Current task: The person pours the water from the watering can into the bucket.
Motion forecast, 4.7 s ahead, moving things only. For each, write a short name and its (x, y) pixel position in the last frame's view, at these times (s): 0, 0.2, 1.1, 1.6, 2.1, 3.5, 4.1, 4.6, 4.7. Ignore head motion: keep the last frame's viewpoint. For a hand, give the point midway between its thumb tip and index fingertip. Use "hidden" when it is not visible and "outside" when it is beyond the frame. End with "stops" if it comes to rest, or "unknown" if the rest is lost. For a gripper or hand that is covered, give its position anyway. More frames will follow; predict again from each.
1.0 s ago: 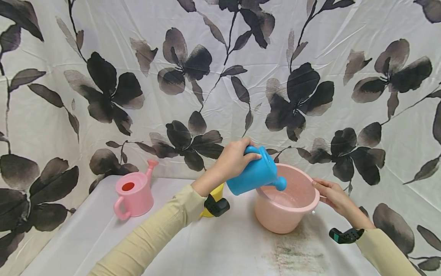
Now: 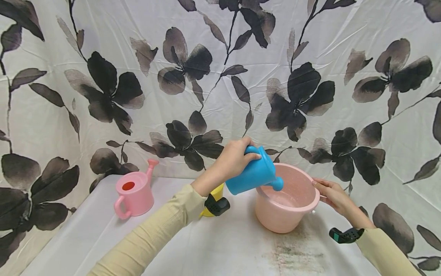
left hand: (250, 152) (251, 152) (252, 153) (254, 154) (255, 156) (258, 158) (258, 156) stops

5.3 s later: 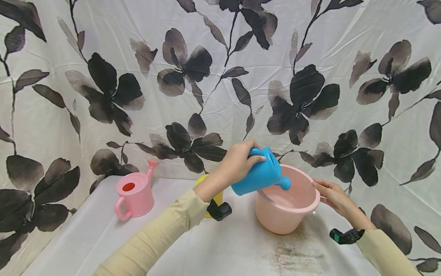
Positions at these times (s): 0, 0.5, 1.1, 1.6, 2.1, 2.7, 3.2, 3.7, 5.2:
blue watering can: (257, 172) (255, 172) (248, 181) (245, 186) (246, 186) (224, 183) (191, 181) (171, 186) (171, 197)
left hand: (255, 155) (243, 155) (228, 166) (222, 175) (221, 176) (199, 178) (165, 179) (146, 187) (153, 193)
right hand: (304, 180) (304, 181) (306, 188) stops

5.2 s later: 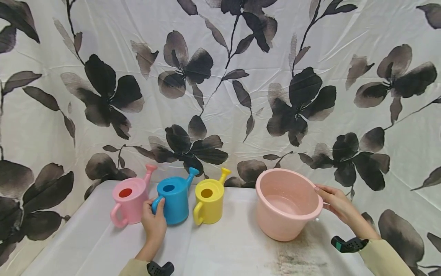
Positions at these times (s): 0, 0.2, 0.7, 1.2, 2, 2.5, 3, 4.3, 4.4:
left hand: (155, 197) (156, 199) (157, 203) (150, 203) (111, 197) (110, 202) (111, 202) (111, 205) (111, 205)

